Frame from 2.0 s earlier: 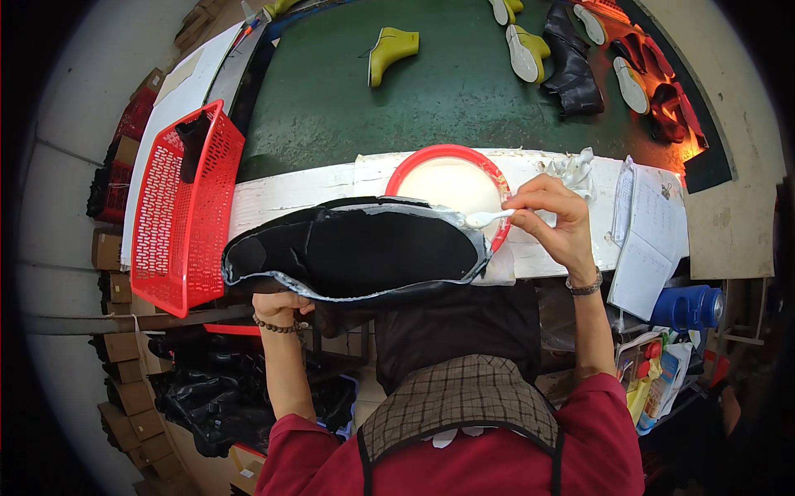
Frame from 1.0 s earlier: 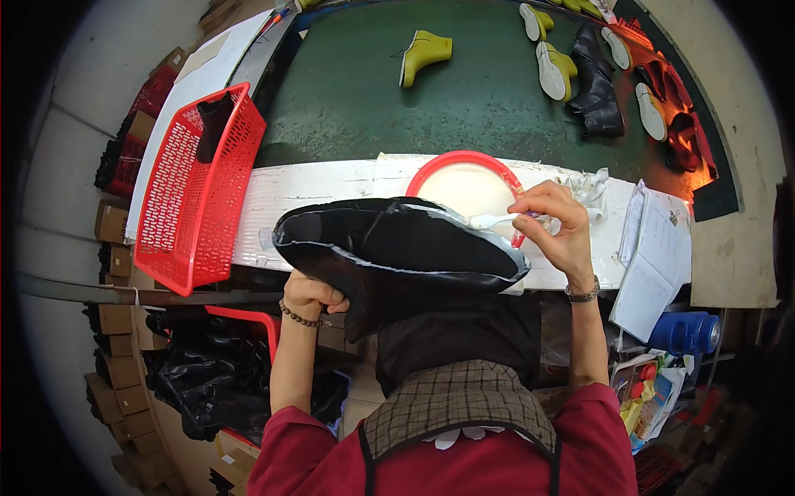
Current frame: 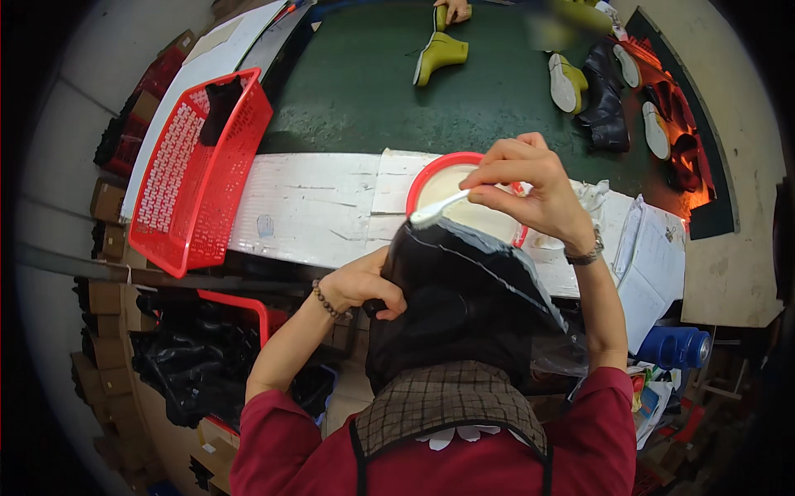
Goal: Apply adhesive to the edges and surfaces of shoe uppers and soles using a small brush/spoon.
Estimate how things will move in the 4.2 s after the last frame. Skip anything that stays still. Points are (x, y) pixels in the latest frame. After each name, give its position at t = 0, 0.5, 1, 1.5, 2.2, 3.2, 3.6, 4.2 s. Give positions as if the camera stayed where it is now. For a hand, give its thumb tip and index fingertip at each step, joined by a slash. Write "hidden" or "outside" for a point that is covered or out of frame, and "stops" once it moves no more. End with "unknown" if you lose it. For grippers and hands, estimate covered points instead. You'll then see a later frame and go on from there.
white and purple toothbrush: (452, 200) (581, 210) (577, 202) (559, 201) (533, 221) (482, 201) (487, 218) (523, 229)
black leather boot upper: (457, 285) (454, 87) (499, 94) stops
black leather boot upper: (220, 109) (220, 109) (220, 109) (210, 88) (311, 189) (393, 286) (387, 235) (350, 199)
left hand: (397, 308)/(434, 272) (436, 113)/(439, 84) (271, 59)/(263, 41) (190, 92)/(179, 94) (252, 230)/(235, 211) (381, 251)/(407, 234) (359, 201)/(371, 176) (356, 222)/(326, 162)
right hand: (480, 201)/(476, 185) (577, 209)/(568, 209) (570, 214)/(561, 213) (553, 215)/(546, 213) (545, 229)/(548, 222) (507, 209)/(503, 196) (497, 226)/(499, 211) (537, 236)/(544, 234)

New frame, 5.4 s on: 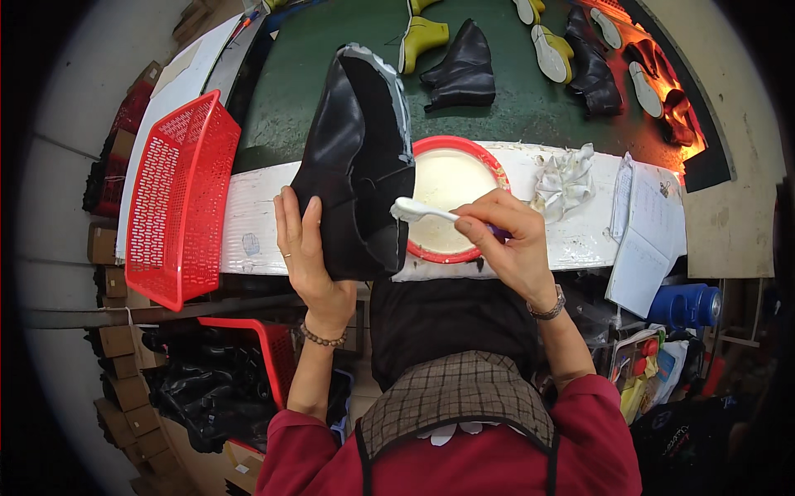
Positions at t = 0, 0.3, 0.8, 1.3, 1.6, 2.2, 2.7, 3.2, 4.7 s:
white and purple toothbrush: (445, 215) (478, 178) (458, 224) (504, 205) (493, 179) (499, 202) (454, 198) (467, 193) (547, 131)
black leather boot upper: (355, 167) (359, 160) (366, 147) (306, 162) (352, 215) (365, 244) (391, 265) (392, 246) (358, 118)
right hand: (460, 226)/(458, 215) (489, 189)/(490, 178) (476, 228)/(473, 211) (518, 212)/(525, 208) (519, 177)/(517, 166) (522, 204)/(522, 191) (482, 197)/(473, 176) (497, 193)/(492, 169) (549, 142)/(541, 145)

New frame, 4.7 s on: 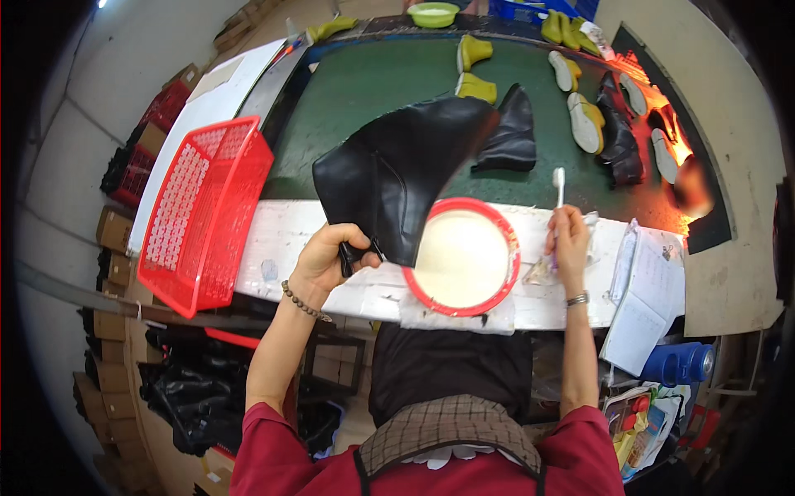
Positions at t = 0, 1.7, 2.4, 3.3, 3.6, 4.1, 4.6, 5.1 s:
white and purple toothbrush: (560, 198) (574, 198) (566, 213) (527, 262) (527, 240) (498, 244) (499, 276) (510, 258)
black leather boot upper: (391, 174) (500, 77) stops
black leather boot upper: hidden (183, 423) (320, 236) (319, 246) (383, 328) (430, 337) (414, 334) (356, 243)
left hand: (358, 238)/(365, 234) (226, 407)/(215, 416) (303, 288)/(287, 274) (307, 225)/(306, 193) (375, 294)/(438, 298) (444, 324)/(448, 307) (428, 309)/(427, 298) (345, 203)/(334, 197)
right hand: (561, 209)/(554, 211) (573, 199)/(571, 188) (569, 234)/(566, 224) (539, 272)/(541, 268) (511, 274)/(514, 249) (486, 284)/(495, 260) (508, 283)/(508, 269) (522, 265)/(522, 258)

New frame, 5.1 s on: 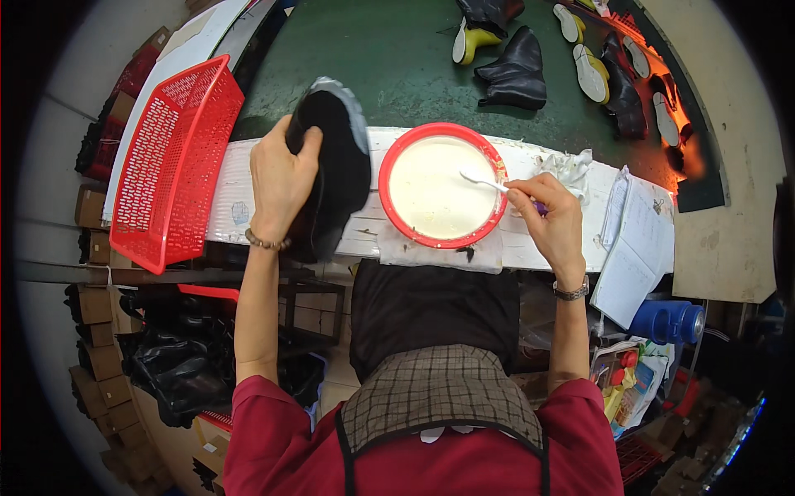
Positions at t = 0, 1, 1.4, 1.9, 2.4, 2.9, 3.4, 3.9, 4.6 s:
white and purple toothbrush: (497, 186) (517, 191) (469, 187) (486, 163) (475, 189) (460, 222) (501, 192) (480, 188) (451, 175)
black leather boot upper: (328, 171) (307, 170) (372, 168) (395, 169) (409, 146) (397, 118) (339, 191) (360, 232) (384, 236)
left hand: (316, 127)/(305, 124) (284, 232)/(279, 187) (354, 233)/(321, 181) (358, 228)/(325, 176) (375, 206)/(338, 148) (363, 175)/(335, 124) (280, 233)/(286, 195) (279, 261)/(311, 221) (305, 261)/(332, 216)
right hand: (511, 194)/(510, 187) (531, 208)/(531, 202) (488, 203)/(487, 192) (495, 174)/(500, 159) (487, 205)/(489, 191) (483, 231)/(485, 214) (513, 200)/(517, 193) (493, 190)/(494, 176) (481, 179)/(479, 166)

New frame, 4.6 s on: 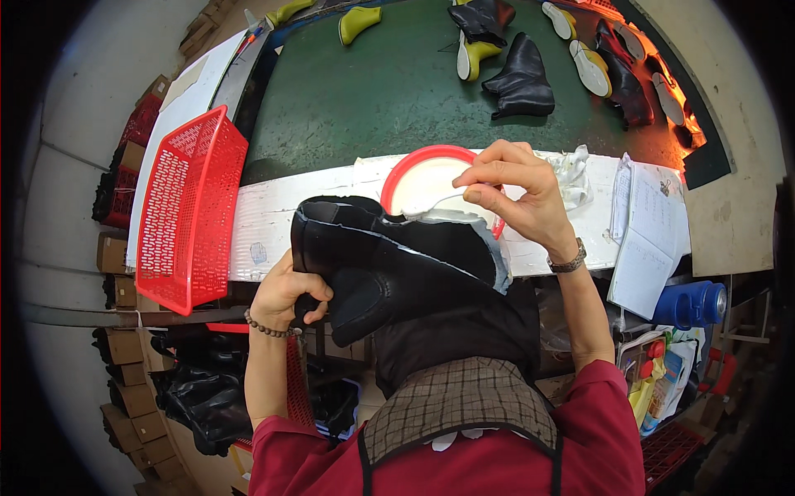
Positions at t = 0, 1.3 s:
white and purple toothbrush: (442, 198) (460, 195)
black leather boot upper: (391, 263) (424, 274)
left hand: (319, 294)/(341, 250) (358, 307)/(382, 271)

